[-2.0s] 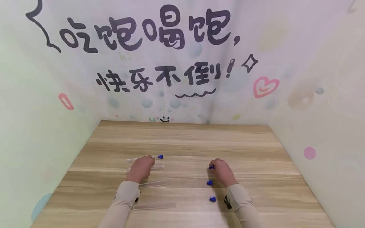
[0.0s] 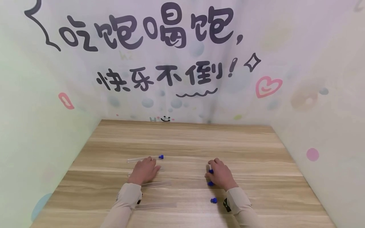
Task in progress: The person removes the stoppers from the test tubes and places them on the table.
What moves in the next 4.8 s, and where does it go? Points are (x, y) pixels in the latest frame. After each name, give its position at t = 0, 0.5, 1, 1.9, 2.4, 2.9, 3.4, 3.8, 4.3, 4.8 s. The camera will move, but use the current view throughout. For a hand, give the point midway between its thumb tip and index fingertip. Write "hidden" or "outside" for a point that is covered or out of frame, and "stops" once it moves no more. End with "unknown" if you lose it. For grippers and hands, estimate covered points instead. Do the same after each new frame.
clear test tube: (143, 159) (143, 159) (143, 159) (148, 159) (161, 159) (172, 164) (175, 168) stops
blue stopper: (161, 157) (161, 157) (160, 157) (165, 157) (180, 158) (192, 165) (196, 167) (196, 168) (196, 171) (195, 173)
left hand: (157, 166) (157, 159) (151, 159) (153, 159) (166, 158) (177, 164) (180, 168) (179, 168) stops
right hand: (206, 169) (203, 164) (198, 163) (197, 163) (194, 161) (192, 163) (191, 168) (192, 170) (192, 172) (192, 175)

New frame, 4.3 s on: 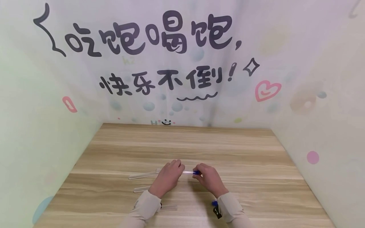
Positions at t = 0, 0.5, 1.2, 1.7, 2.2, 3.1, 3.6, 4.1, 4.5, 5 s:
clear test tube: (176, 172) (176, 173) (176, 175) (177, 177) (177, 176) (177, 176) (175, 174) (166, 166) (158, 161) (153, 157)
blue stopper: (197, 173) (196, 175) (197, 175) (198, 177) (197, 179) (199, 177) (198, 175) (201, 171) (207, 165) (214, 161)
left hand: (178, 172) (179, 173) (180, 175) (181, 177) (181, 177) (181, 177) (179, 174) (172, 166) (165, 161) (158, 158)
right hand: (193, 174) (193, 177) (195, 177) (194, 178) (194, 181) (195, 179) (194, 177) (198, 173) (203, 165) (211, 162)

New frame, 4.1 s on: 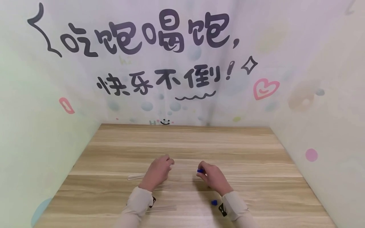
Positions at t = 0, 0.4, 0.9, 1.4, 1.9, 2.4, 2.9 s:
clear test tube: (164, 167) (157, 162) (151, 157) (150, 158) (150, 161) stops
blue stopper: (200, 171) (206, 164) (213, 160) (211, 161) stops
left hand: (171, 166) (164, 161) (157, 158) (155, 158) (155, 160) (156, 162) (156, 164)
right hand: (197, 172) (202, 165) (210, 161) (209, 162) stops

